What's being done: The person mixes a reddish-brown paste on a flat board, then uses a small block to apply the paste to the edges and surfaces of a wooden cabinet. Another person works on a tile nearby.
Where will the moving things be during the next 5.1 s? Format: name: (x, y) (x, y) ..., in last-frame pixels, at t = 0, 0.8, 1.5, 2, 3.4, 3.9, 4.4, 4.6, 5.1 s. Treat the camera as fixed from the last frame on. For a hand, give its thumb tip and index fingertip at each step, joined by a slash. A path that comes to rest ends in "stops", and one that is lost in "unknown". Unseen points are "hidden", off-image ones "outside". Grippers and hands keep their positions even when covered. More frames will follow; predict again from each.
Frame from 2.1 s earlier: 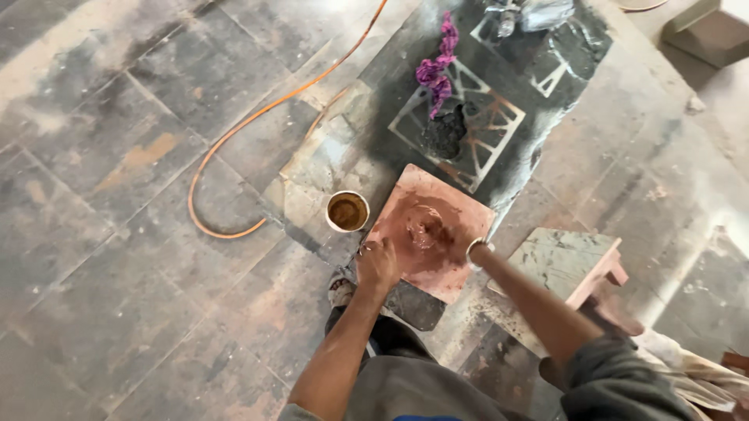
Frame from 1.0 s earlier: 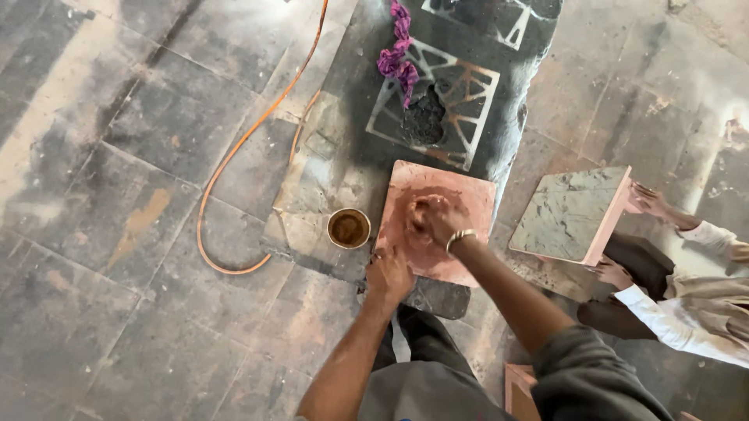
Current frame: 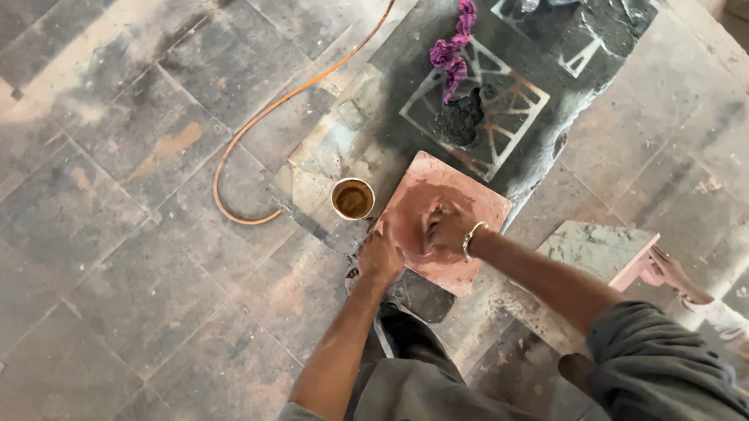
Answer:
small flat putty scraper: (429, 226) (449, 243) (441, 238) (459, 216) (451, 237) (442, 212) (437, 221) (449, 216) (452, 203)
right hand: (436, 250)/(432, 249) (443, 237)/(449, 243) (440, 244)/(435, 240) (459, 226)/(464, 225) (455, 248)/(459, 237) (452, 225)/(451, 217) (435, 245)/(430, 230) (448, 230)/(449, 219) (448, 195)/(453, 200)

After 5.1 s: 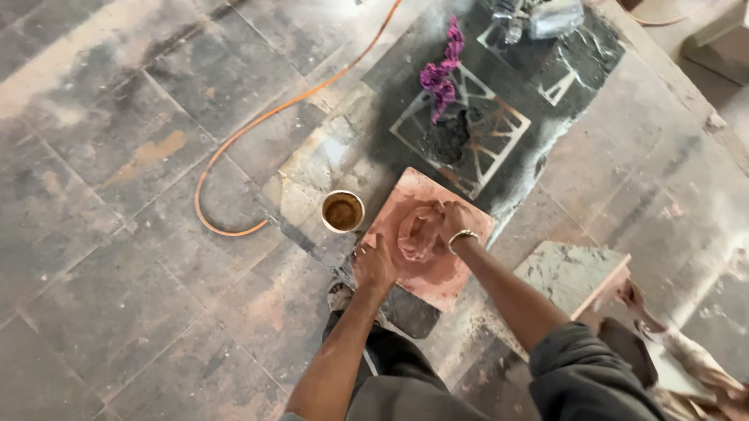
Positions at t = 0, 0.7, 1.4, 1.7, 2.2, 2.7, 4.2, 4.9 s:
small flat putty scraper: (440, 216) (421, 215) (448, 233) (431, 249) (429, 221) (428, 230) (429, 246) (468, 262)
left hand: (391, 257)/(377, 230) (393, 261)/(378, 232) (394, 263)/(380, 234) (398, 271)/(378, 235) (395, 265)/(380, 235) (394, 261)/(381, 234) (388, 255)/(374, 223) (394, 263)/(374, 233)
right hand: (436, 208)/(441, 213) (435, 242)/(413, 218) (446, 231)/(444, 228) (429, 256)/(427, 253) (436, 233)/(430, 226) (432, 246)/(430, 241) (431, 235)/(427, 238) (470, 254)/(469, 255)

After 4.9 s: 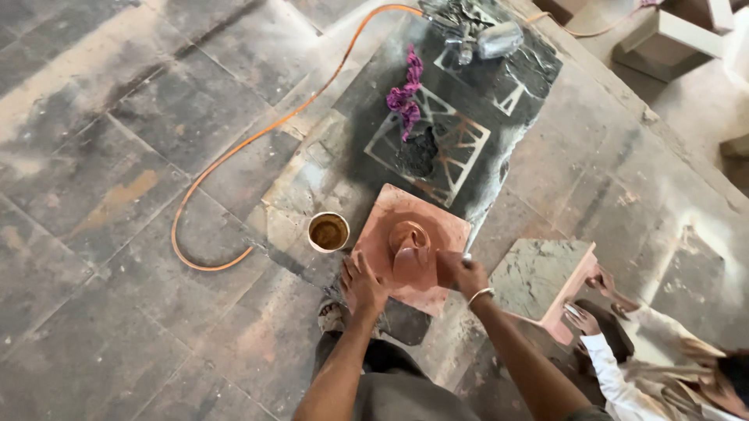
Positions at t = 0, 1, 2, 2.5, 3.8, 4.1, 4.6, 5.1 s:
square pink mixing board: (410, 248) (412, 303) outside outside outside hidden hidden outside
small flat putty scraper: (451, 268) (443, 274) outside outside outside hidden hidden outside
left hand: (382, 278)/(359, 252) (396, 336)/(397, 337) outside outside outside outside unknown
right hand: (451, 260)/(450, 261) (445, 286)/(456, 286) outside outside outside unknown

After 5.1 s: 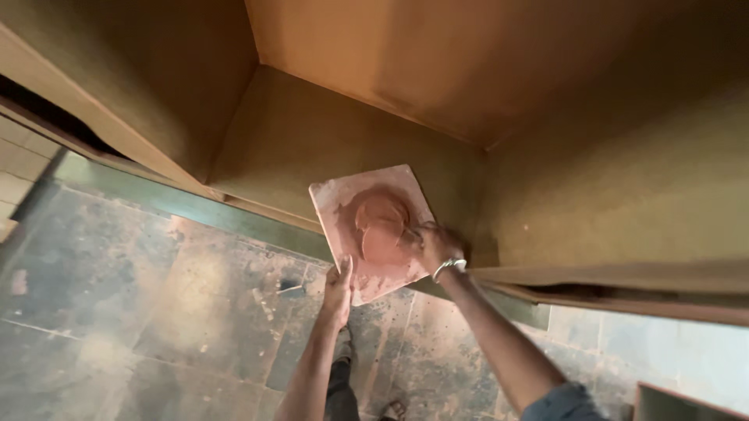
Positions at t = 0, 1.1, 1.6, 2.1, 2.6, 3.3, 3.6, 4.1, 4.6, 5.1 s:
square pink mixing board: (376, 232) (382, 212) (381, 210) (382, 210) (443, 264) stops
small flat putty scraper: (410, 241) (399, 217) (370, 231) (395, 219) (631, 374) hidden hidden hidden hidden hidden
left hand: (349, 260)/(352, 274) (326, 230)/(341, 232) (329, 232)/(333, 234) (351, 245)/(328, 239) (450, 349)/(447, 331) outside outside outside outside outside
right hand: (416, 241)/(418, 231) (403, 228)/(393, 211) (378, 237)/(372, 227) (398, 231)/(390, 222) (647, 378)/(632, 360) unknown

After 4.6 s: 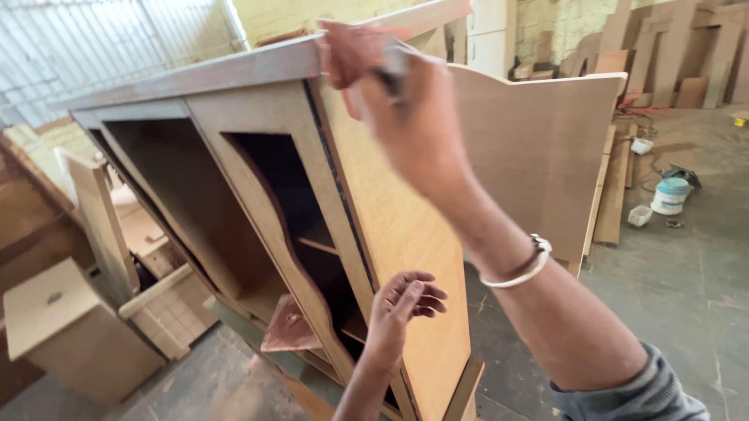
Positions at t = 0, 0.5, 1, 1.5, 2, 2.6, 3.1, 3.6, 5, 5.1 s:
small flat putty scraper: (357, 56) (454, 1) (466, 14) (338, 46) (462, 287) (477, 318) (472, 227) (474, 10) (479, 2) (464, 9)
left hand: (416, 281)/(429, 278) (432, 268)/(443, 265) (449, 258)/(459, 257) (427, 286)/(440, 283) (434, 344)/(457, 346) (446, 324)/(453, 317) (476, 248)/(469, 234) (472, 245)/(471, 239) (457, 281)/(464, 278) (459, 279)/(465, 276)
right hand: (378, 79)/(367, 96) (460, 30)/outside (466, 11)/outside (347, 70)/(348, 66) (484, 289)/(465, 274) (535, 282)/(502, 259) (476, 256)/(466, 254) (474, 40)/outside (476, 27)/outside (456, 46)/(467, 2)

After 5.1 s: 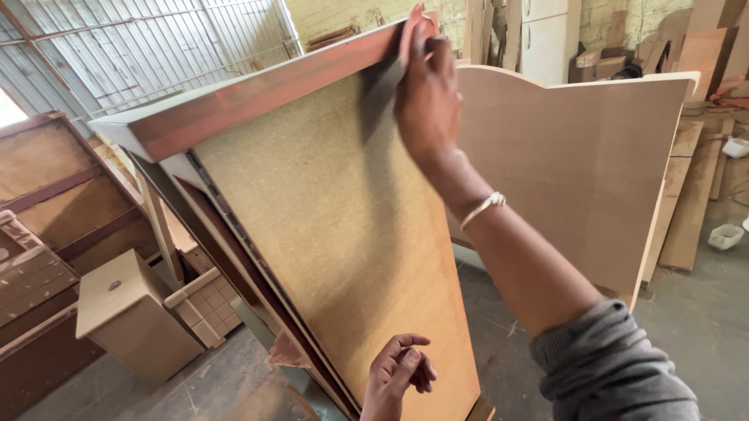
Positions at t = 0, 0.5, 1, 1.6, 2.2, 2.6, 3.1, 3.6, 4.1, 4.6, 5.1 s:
small flat putty scraper: (412, 33) (445, 5) (454, 6) (185, 111) (473, 413) (492, 328) (419, 73) (425, 58) (421, 61) (433, 74) (420, 59)
left hand: (414, 349)/(426, 342) (462, 308)/(474, 301) (457, 316)/(469, 312) (429, 360)/(443, 355) outside (447, 413)/(461, 411) (469, 287)/(479, 283) (480, 271)/(489, 267) (493, 265)/(502, 262) (494, 269)/(503, 266) (488, 274)/(496, 270)
right hand: (408, 77)/(414, 24) (434, 15)/(443, 36) (456, 15)/(449, 37) (180, 142)/(187, 108) (486, 415)/(482, 405) (509, 333)/(504, 327) (441, 100)/(423, 65) (451, 72)/(431, 43) (439, 78)/(425, 50) (453, 102)/(432, 66) (440, 74)/(425, 45)

